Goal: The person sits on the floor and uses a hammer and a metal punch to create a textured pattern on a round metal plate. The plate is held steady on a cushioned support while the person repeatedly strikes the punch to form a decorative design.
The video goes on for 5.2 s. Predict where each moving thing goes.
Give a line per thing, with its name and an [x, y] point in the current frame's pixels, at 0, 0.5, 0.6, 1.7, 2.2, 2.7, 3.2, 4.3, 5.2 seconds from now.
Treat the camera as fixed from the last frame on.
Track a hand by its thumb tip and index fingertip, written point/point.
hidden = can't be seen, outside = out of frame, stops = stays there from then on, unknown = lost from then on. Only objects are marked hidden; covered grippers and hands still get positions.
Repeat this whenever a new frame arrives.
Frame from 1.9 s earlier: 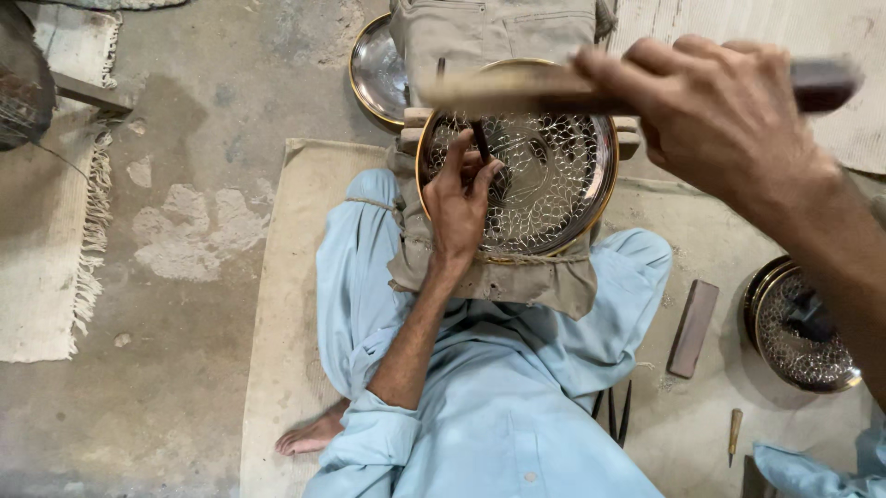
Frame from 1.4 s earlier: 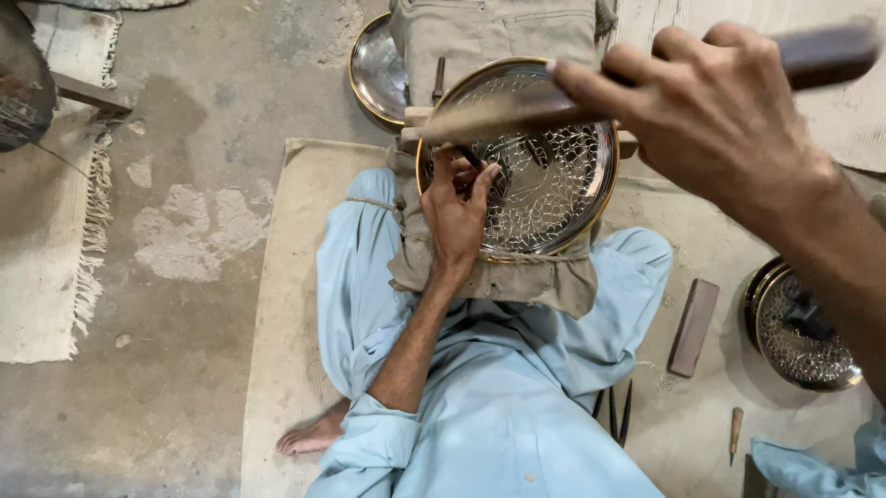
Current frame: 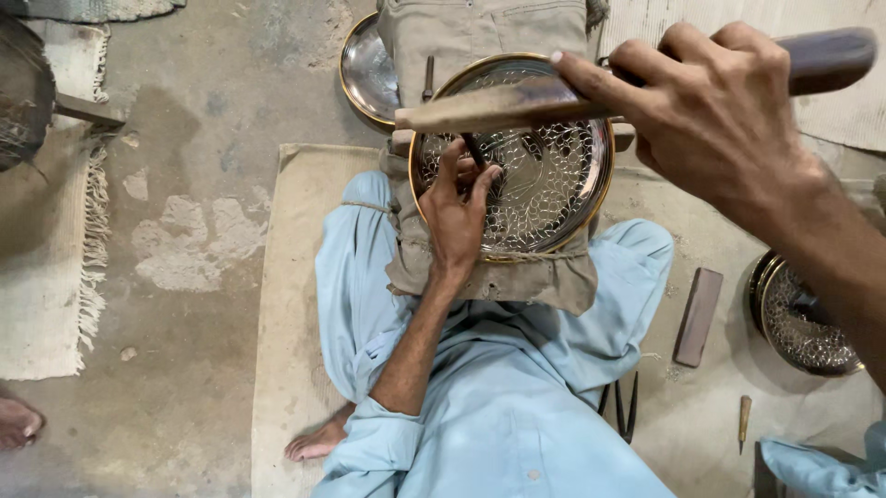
long wooden hammer stick: [634, 90] [649, 96] [603, 81] [668, 114] [698, 102] [673, 119] [671, 71] [657, 64] [663, 68]
dark metal punch: [475, 152] [485, 149] [487, 147] [484, 163] [451, 121] [513, 116] [520, 121] [483, 124] [477, 130]
left hand: [492, 172]/[469, 139] [494, 174]/[475, 138] [494, 175]/[480, 138] [498, 180]/[480, 151] [473, 147]/[446, 108] [505, 149]/[510, 103] [505, 150]/[521, 107] [498, 147]/[479, 109] [492, 149]/[466, 111]
right hand: [618, 112]/[571, 59] [648, 110]/[597, 66] [651, 117]/[607, 56] [651, 118]/[595, 76] [719, 139]/[695, 59] [687, 160]/[677, 92] [698, 146]/[696, 65] [673, 88]/[628, 15] [662, 70]/[600, 21]

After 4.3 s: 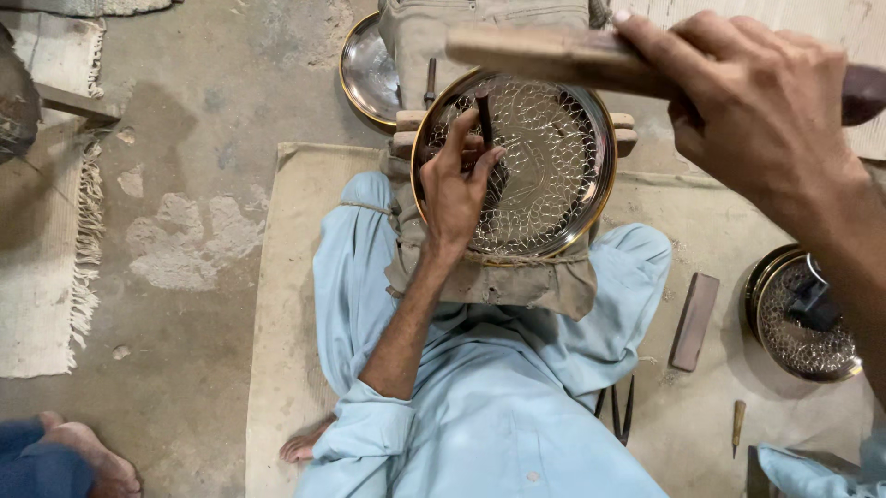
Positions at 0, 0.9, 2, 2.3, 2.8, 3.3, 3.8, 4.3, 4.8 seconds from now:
long wooden hammer stick: [664, 69] [671, 74] [633, 60] [637, 67] [664, 84] [674, 63] [691, 168] [657, 142] [659, 149]
dark metal punch: [486, 125] [480, 131] [478, 131] [479, 127] [480, 130] [450, 120] [532, 139] [535, 143] [539, 144]
left hand: [501, 149]/[482, 110] [494, 150]/[469, 111] [497, 153]/[471, 115] [497, 152]/[474, 117] [496, 158]/[477, 121] [469, 141]/[453, 112] [515, 162]/[535, 125] [517, 170]/[542, 132] [522, 172]/[545, 129]
right hand: [680, 94]/[637, 19] [670, 75]/[609, 24] [674, 91]/[619, 21] [667, 87]/[613, 36] [675, 92]/[617, 37] [691, 147]/[700, 92] [604, 251]/[614, 239] [669, 195]/[692, 153] [682, 202]/[691, 128]

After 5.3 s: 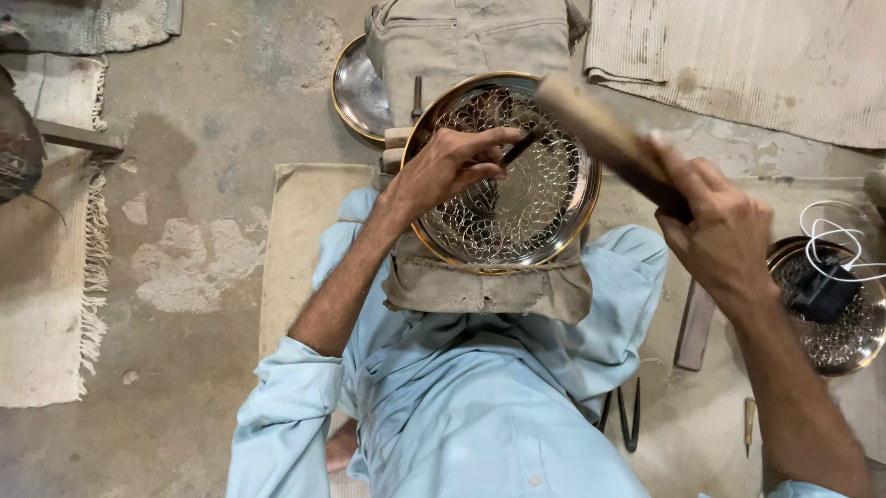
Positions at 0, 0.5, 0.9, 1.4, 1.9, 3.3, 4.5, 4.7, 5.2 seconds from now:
long wooden hammer stick: [637, 159] [638, 169] [634, 180] [639, 178] [642, 180] [668, 157] [675, 146] [660, 175] [654, 176]
right hand: [661, 208]/[659, 140] [667, 214]/[662, 147] [659, 224]/[652, 160] [662, 219]/[659, 163] [660, 222]/[660, 165] [662, 212]/[700, 151] [678, 202]/[717, 144] [687, 206]/[686, 142] [690, 210]/[675, 149]

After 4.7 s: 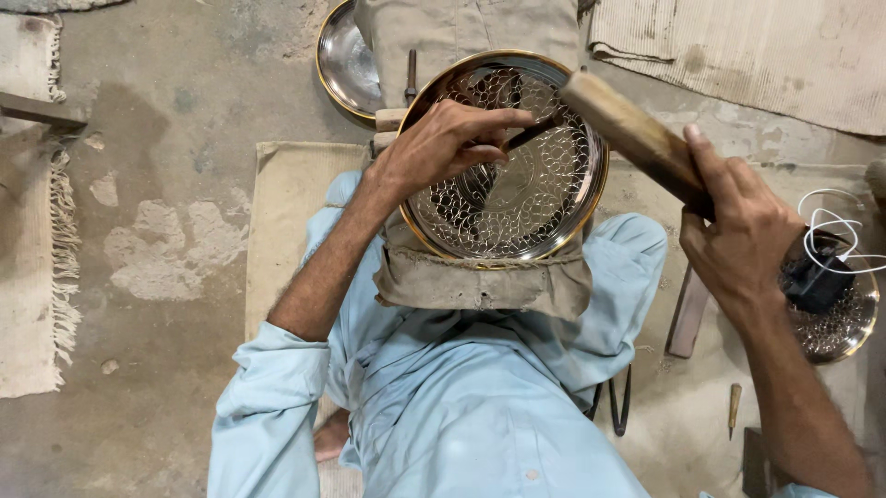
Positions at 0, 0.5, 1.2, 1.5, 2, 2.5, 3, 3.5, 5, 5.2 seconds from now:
long wooden hammer stick: [667, 162] [660, 162] [651, 165] [649, 172] [743, 216] [731, 141] [657, 149] [700, 92] [702, 87] [664, 91]
dark metal punch: [530, 133] [526, 133] [527, 135] [525, 135] [488, 99] [516, 102] [528, 106] [530, 109] [522, 112] [515, 111]
left hand: [503, 160]/[537, 111] [501, 161]/[532, 113] [501, 162]/[535, 114] [500, 162]/[535, 118] [489, 137]/[486, 88] [508, 137]/[516, 93] [505, 138]/[528, 98] [507, 136]/[528, 99] [501, 140]/[520, 100] [502, 138]/[514, 99]
right hand: [693, 194]/[697, 127] [695, 197]/[684, 134] [681, 214]/[682, 150] [670, 213]/[681, 148] [605, 259]/[635, 237] [637, 213]/[656, 209] [644, 204]/[669, 161] [694, 156]/[729, 101] [684, 130]/[721, 53] [698, 130]/[701, 65]

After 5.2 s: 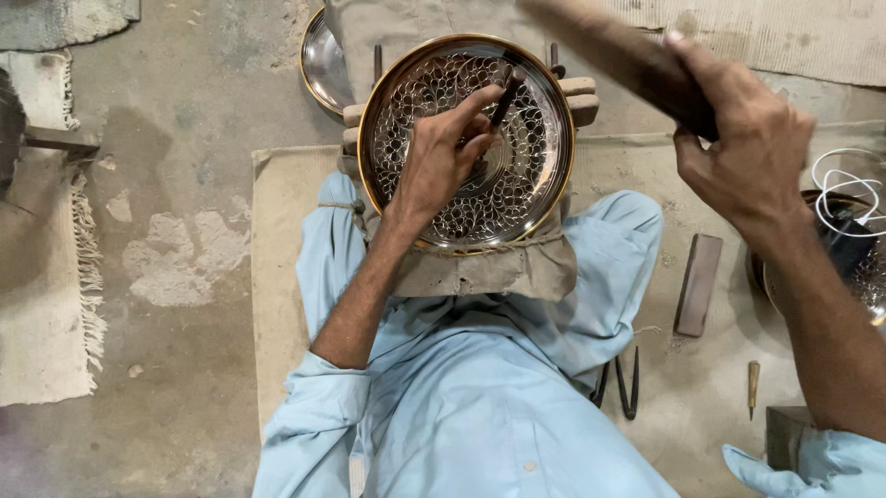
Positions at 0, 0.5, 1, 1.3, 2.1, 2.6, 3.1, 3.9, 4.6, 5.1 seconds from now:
long wooden hammer stick: [651, 69] [654, 64] [662, 63] [648, 58] [620, 76] [606, 81] [638, 62] [674, 60] [655, 115] [645, 176]
dark metal punch: [504, 102] [493, 105] [478, 116] [465, 125] [454, 147] [456, 145] [460, 133] [494, 107] [528, 115] [550, 137]
left hand: [493, 131]/[501, 90] [492, 135]/[489, 95] [483, 139]/[469, 102] [484, 144]/[461, 110] [481, 156]/[461, 143] [482, 153]/[460, 141] [483, 141]/[460, 122] [495, 133]/[487, 96] [508, 144]/[524, 108] [522, 157]/[554, 128]
right hand: [692, 107]/[686, 38] [695, 87]/[660, 20] [686, 63]/[626, 27] [674, 63]/[613, 22] [610, 69]/[560, 39] [619, 69]/[565, 44] [681, 52]/[615, 38] [703, 64]/[665, 23] [687, 154]/[677, 90] [659, 215]/[669, 172]

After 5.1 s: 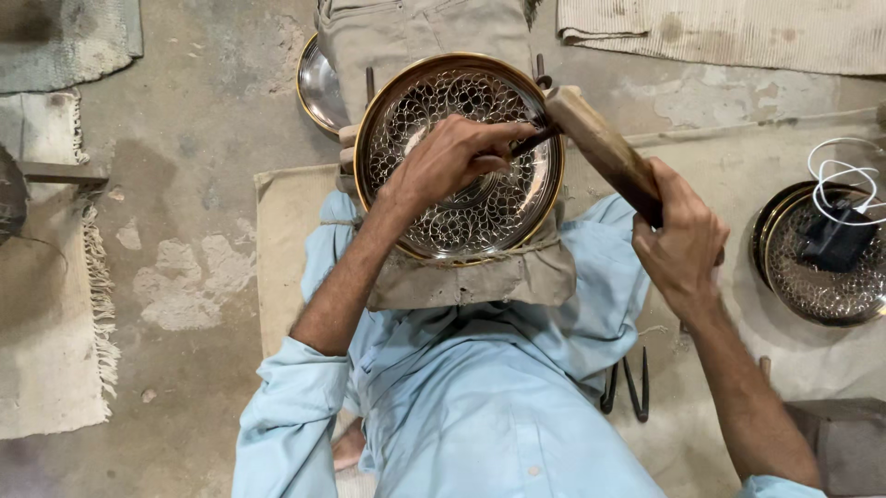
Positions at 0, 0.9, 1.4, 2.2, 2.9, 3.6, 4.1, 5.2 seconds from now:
long wooden hammer stick: [630, 173] [667, 186] [639, 182] [642, 134] [675, 76] [663, 120] [672, 206] [613, 80]
dark metal punch: [532, 141] [541, 151] [541, 144] [516, 111] [515, 107] [485, 112] [491, 115] [502, 114]
left hand: [506, 162]/[535, 132] [508, 162]/[544, 142] [509, 160]/[539, 131] [494, 145]/[510, 105] [493, 136]/[506, 102] [483, 132]/[483, 93] [488, 145]/[490, 102] [485, 140]/[497, 105]
right hand: [648, 211]/[652, 168] [622, 230]/[660, 193] [631, 226]/[666, 167] [646, 185]/[660, 120] [677, 138]/[691, 76] [700, 150]/[669, 96] [598, 247]/[610, 246] [636, 142]/[650, 109]

